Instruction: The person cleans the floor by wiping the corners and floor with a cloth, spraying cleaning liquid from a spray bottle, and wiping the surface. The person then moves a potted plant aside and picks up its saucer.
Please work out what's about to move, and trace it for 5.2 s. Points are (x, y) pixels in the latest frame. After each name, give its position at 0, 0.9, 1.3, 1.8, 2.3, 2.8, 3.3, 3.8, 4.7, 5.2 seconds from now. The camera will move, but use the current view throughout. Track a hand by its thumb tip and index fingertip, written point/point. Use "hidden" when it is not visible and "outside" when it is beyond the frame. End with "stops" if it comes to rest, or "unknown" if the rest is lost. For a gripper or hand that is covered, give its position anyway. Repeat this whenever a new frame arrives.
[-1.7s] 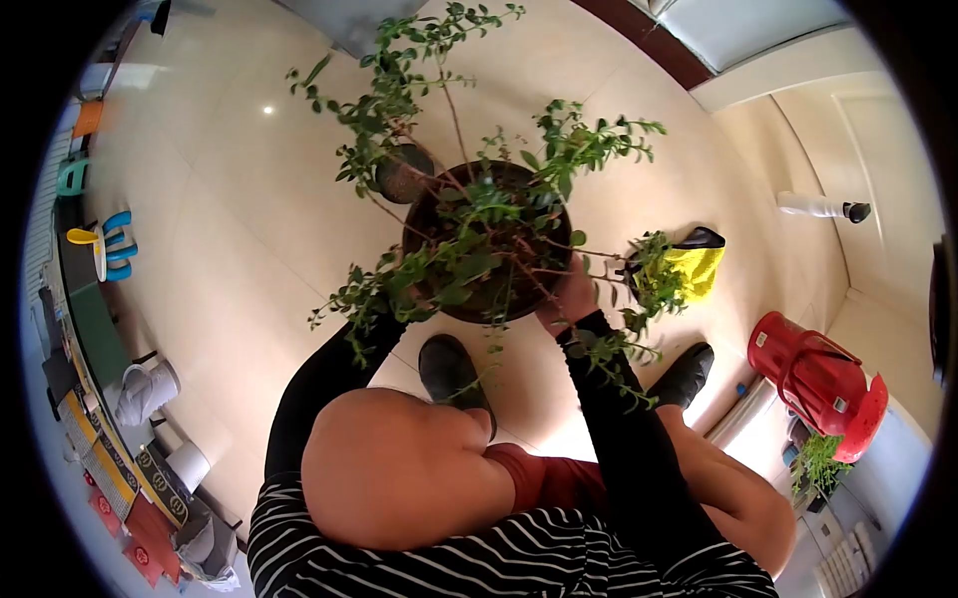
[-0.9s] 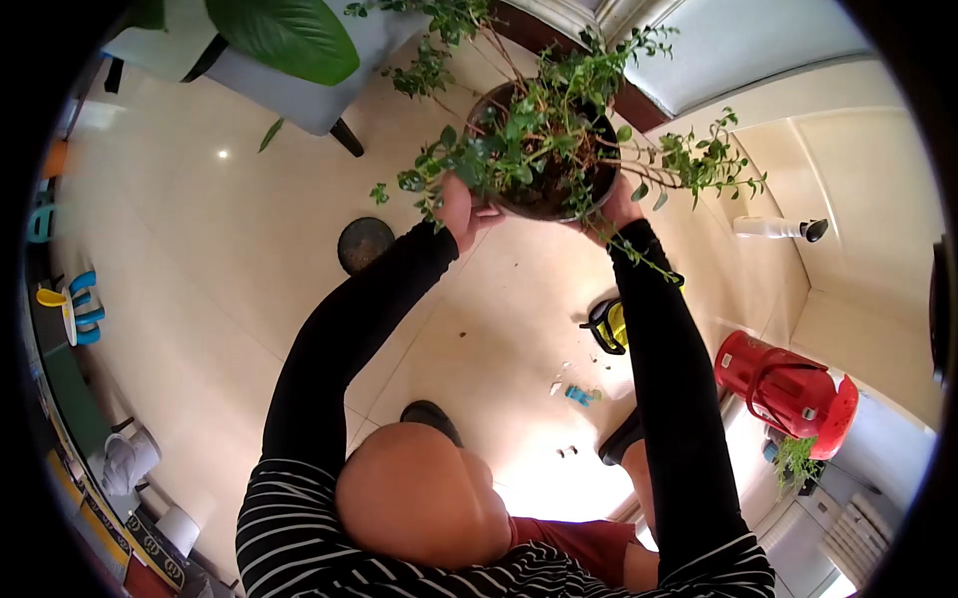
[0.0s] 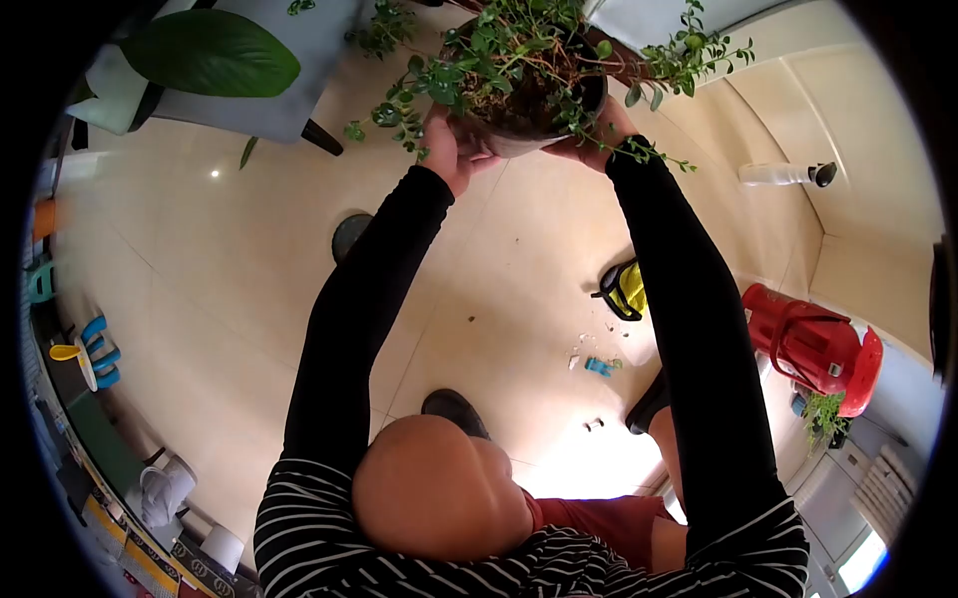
yellow cloth with black trim: (626, 289) (626, 289) (676, 282) (582, 246) (491, 195) (525, 317) (477, 260) (557, 342) (527, 349) (527, 349)
dark green round plant saucer: (355, 239) (355, 239) (355, 239) (355, 239) (355, 239) (355, 239) (355, 239) (355, 239) (358, 242) (497, 284)
left hand: (442, 101)/(480, 113) (467, 170)/(467, 163) (671, 294)/(685, 268) (591, 243)/(620, 227) (494, 208)/(508, 179) (521, 312)/(539, 310) (476, 283)/(480, 275) (552, 343)/(563, 340) (390, 271)/(329, 234) (512, 332)/(515, 263)
right hand: (583, 85)/(547, 95) (649, 130)/(628, 137) (770, 264)/(750, 258) (736, 340)/(724, 325) (729, 327)/(718, 312) (711, 354)/(700, 340) (704, 341)/(692, 329) (699, 345)/(686, 334) (685, 344)/(673, 333) (643, 344)/(628, 334)

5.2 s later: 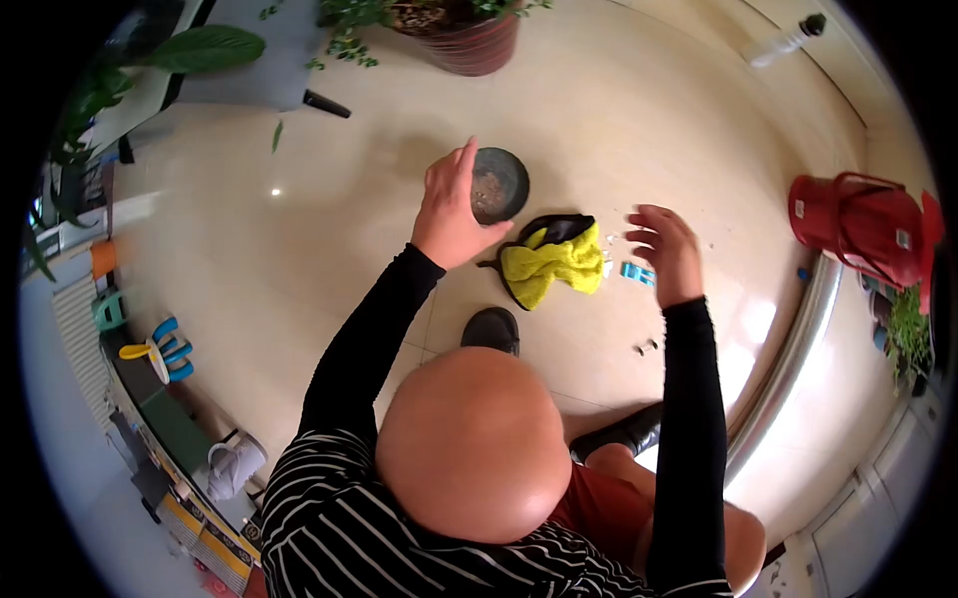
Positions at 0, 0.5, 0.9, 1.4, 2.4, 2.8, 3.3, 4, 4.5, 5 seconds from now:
yellow cloth with black trim: (551, 259) (551, 259) (569, 258) (408, 226) (445, 203) (439, 208) (455, 202) hidden hidden hidden
dark green round plant saucer: (493, 185) (597, 205) (677, 192) (696, 193) (699, 186) (676, 184) (705, 248) hidden hidden hidden
left hand: (503, 219)/(473, 138) (583, 250)/(582, 171) (565, 264)/(588, 239) (405, 229)/(400, 195) (464, 250)/(470, 201) (458, 246)/(466, 197) (459, 230)/(467, 190) unknown
right hand: (655, 213)/(638, 208) (632, 230)/(623, 236) (709, 222)/(694, 223) (724, 226)/(712, 226) (733, 221)/(719, 224) (709, 211)/(697, 216) (750, 287)/(736, 290) unknown

